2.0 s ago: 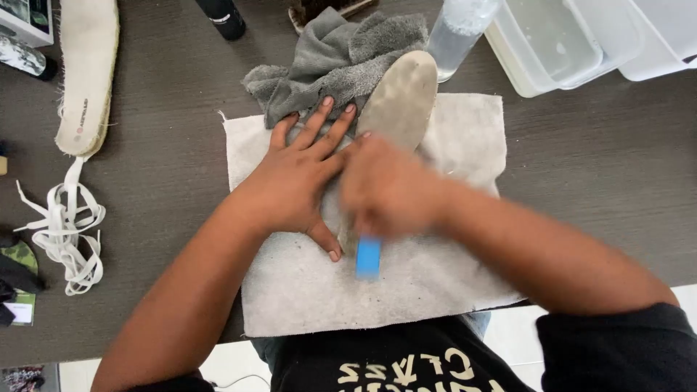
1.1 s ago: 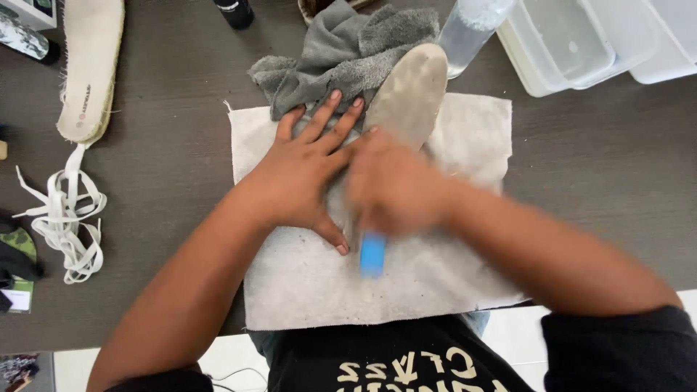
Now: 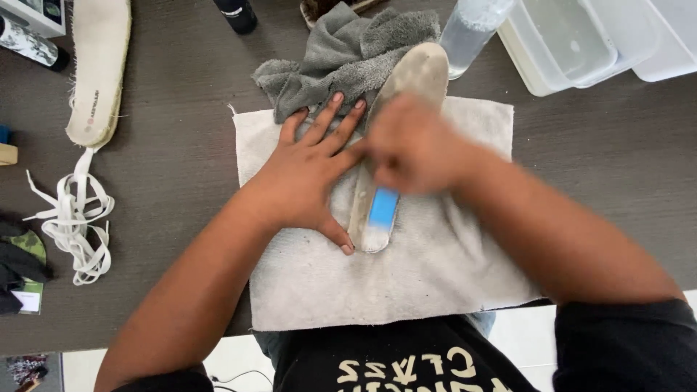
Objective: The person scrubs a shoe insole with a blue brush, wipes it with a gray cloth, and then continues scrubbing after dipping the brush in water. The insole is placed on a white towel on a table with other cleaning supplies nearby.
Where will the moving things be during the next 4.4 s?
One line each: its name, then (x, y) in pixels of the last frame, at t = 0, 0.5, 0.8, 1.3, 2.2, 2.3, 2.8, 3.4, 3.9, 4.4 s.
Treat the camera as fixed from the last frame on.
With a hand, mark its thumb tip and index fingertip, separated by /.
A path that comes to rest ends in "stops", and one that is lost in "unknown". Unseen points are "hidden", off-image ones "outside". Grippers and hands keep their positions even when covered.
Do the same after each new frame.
blue scrub brush: (383, 205) (371, 274) (369, 271) (376, 210) (371, 202) (355, 262) (366, 198) (364, 198) (359, 207) (350, 242)
left hand: (348, 258)/(373, 138) (350, 248)/(378, 132) (352, 246)/(378, 131) (346, 258)/(375, 135) (345, 258)/(370, 138) (341, 253)/(381, 134) (341, 260)/(370, 137) (340, 260)/(376, 136) (337, 264)/(373, 140) (331, 263)/(373, 130)
right hand: (375, 158)/(385, 161) (335, 241)/(352, 230) (334, 243)/(352, 229) (370, 166)/(382, 163) (367, 155)/(377, 156) (331, 228)/(339, 224) (365, 152)/(378, 152) (361, 149)/(370, 155) (349, 164)/(356, 164) (337, 200)/(349, 194)

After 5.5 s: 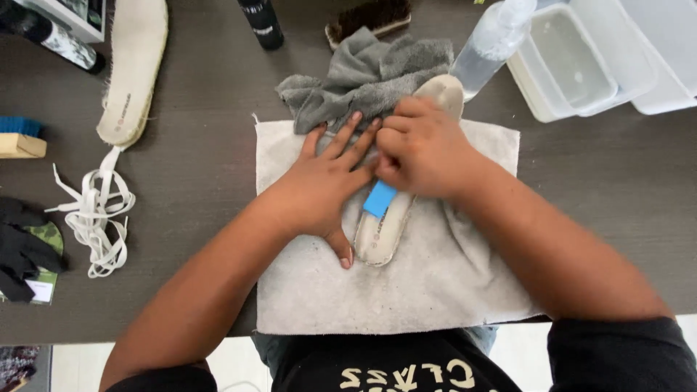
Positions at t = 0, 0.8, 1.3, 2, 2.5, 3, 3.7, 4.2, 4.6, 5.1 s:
blue scrub brush: (380, 197) (375, 247) (380, 257) (394, 244) (392, 265) (401, 216) (374, 256) (383, 205) (362, 245) (378, 204)
right hand: (386, 147)/(400, 154) (356, 215)/(370, 210) (362, 216)/(372, 218) (375, 211)/(389, 206) (373, 228)/(389, 229) (402, 172)/(406, 176) (361, 217)/(373, 219) (387, 163)/(400, 162) (357, 209)/(368, 202) (385, 163)/(399, 161)

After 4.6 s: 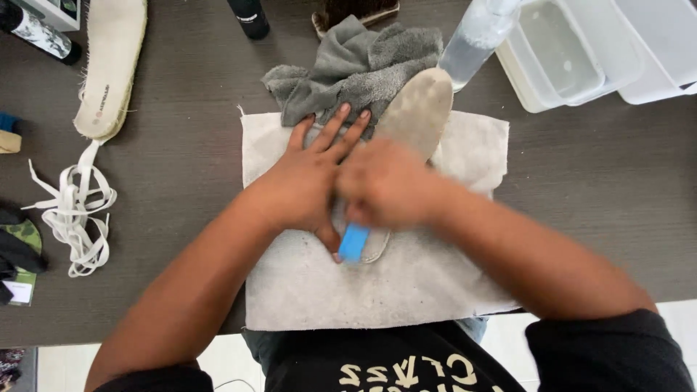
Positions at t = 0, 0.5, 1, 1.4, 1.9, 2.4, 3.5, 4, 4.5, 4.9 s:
blue scrub brush: (354, 240) (369, 198) (359, 213) (366, 195) (363, 216) (347, 250) (376, 224) (375, 241) (375, 269) (393, 223)
left hand: (333, 264)/(375, 136) (338, 267)/(379, 149) (329, 271)/(377, 148) (333, 271)/(379, 144) (325, 189)/(370, 166) (342, 186)/(359, 158) (349, 253)/(371, 152) (348, 257)/(368, 152) (349, 256)/(374, 153) (351, 256)/(376, 153)
right hand: (348, 203)/(359, 196) (375, 156)/(389, 154) (362, 172)/(370, 174) (374, 160)/(386, 159) (367, 178)/(375, 176) (341, 207)/(360, 208) (378, 181)/(392, 180) (367, 202)/(380, 200) (361, 229)/(377, 225) (387, 185)/(386, 186)

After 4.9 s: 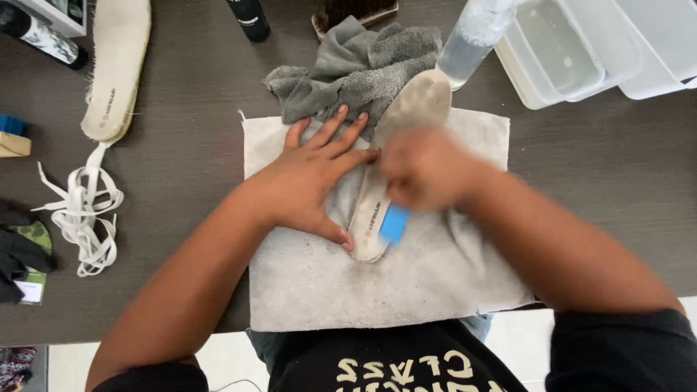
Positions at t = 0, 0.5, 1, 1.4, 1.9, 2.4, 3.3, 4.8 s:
blue scrub brush: (394, 221) (380, 266) (387, 230) (378, 265) (382, 216) (378, 190) (380, 183) (374, 176)
right hand: (388, 183)/(387, 184) (366, 228)/(382, 221) (384, 191)/(388, 190) (366, 228)/(378, 220) (379, 179)/(393, 175) (381, 151)/(396, 152) (393, 145)/(405, 146) (388, 139)/(398, 141)

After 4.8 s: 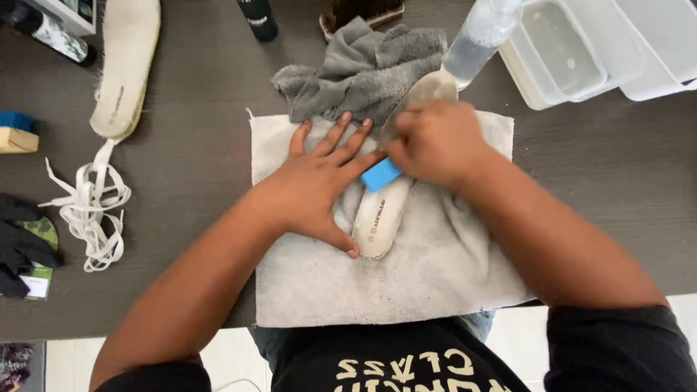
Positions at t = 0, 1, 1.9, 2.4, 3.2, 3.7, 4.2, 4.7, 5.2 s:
blue scrub brush: (381, 174) (368, 226) (378, 212) (373, 250) (383, 249) (397, 203) (395, 225) (388, 261) (395, 224)
right hand: (395, 138)/(405, 140) (379, 192)/(387, 189) (390, 170)/(394, 173) (375, 210)/(390, 207) (380, 206)/(390, 205) (402, 164)/(418, 163) (390, 186)/(400, 184) (375, 226)/(389, 216) (393, 182)/(405, 184)

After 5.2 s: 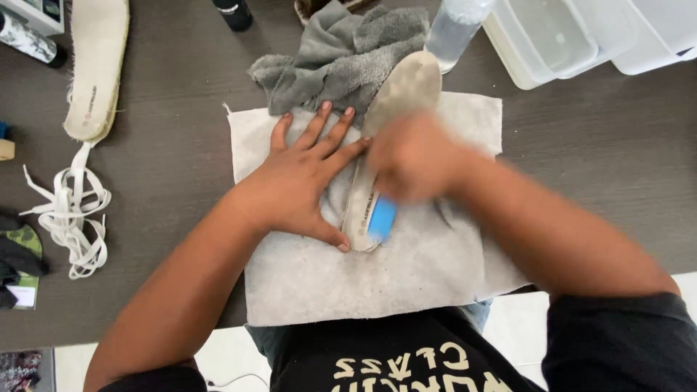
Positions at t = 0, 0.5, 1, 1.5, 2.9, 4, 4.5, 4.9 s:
blue scrub brush: (382, 217) (393, 190) (384, 224) (382, 247) (361, 218) (372, 212) (367, 209) (357, 225)
left hand: (350, 253)/(366, 137) (349, 253)/(367, 139) (348, 252)/(366, 135) (349, 253)/(369, 136) (338, 246)/(359, 142) (342, 245)/(362, 138) (340, 247)/(359, 143) (339, 242)/(361, 144)
right hand: (379, 174)/(391, 174) (390, 154)/(405, 149) (373, 185)/(385, 181) (369, 211)/(381, 203) (357, 175)/(372, 172) (370, 174)/(381, 169) (360, 174)/(371, 167) (352, 186)/(367, 181)

